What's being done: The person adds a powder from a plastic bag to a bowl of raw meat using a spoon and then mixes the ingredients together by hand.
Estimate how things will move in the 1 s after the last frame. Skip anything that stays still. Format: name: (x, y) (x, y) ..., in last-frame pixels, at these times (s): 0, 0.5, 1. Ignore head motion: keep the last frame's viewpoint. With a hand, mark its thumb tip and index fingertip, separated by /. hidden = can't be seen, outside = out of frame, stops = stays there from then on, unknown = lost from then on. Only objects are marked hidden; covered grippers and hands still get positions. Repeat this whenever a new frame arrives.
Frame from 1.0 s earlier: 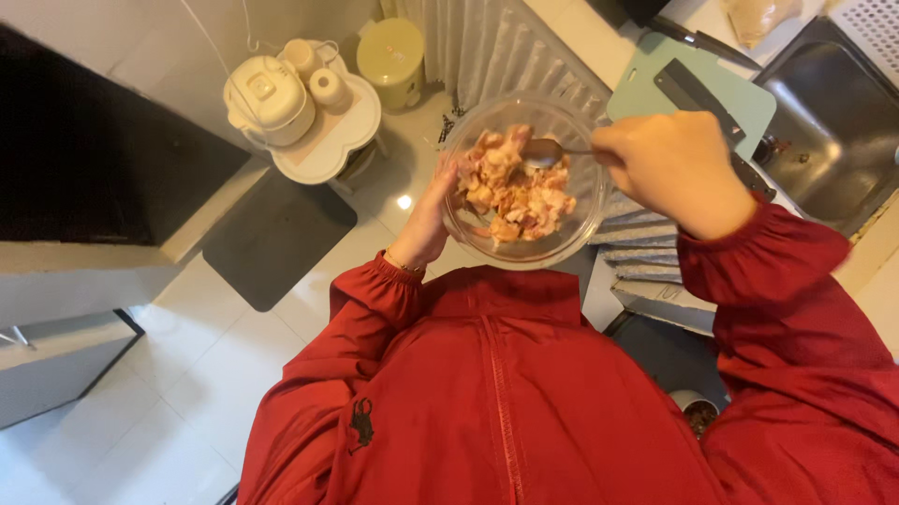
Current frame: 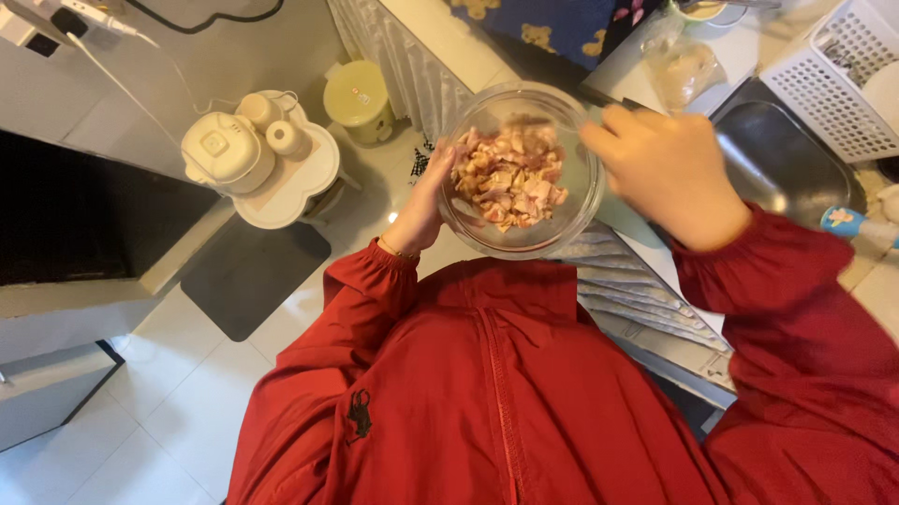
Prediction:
clear glass bowl of raw meat: (520, 171) (555, 117) (575, 78)
metal spoon: (565, 126) (569, 163) (602, 95)
left hand: (453, 153)/(445, 147) (501, 95)/(490, 102) (521, 23)/(508, 43)
right hand: (616, 152)/(599, 150) (582, 172)/(588, 167) (631, 103)/(634, 111)

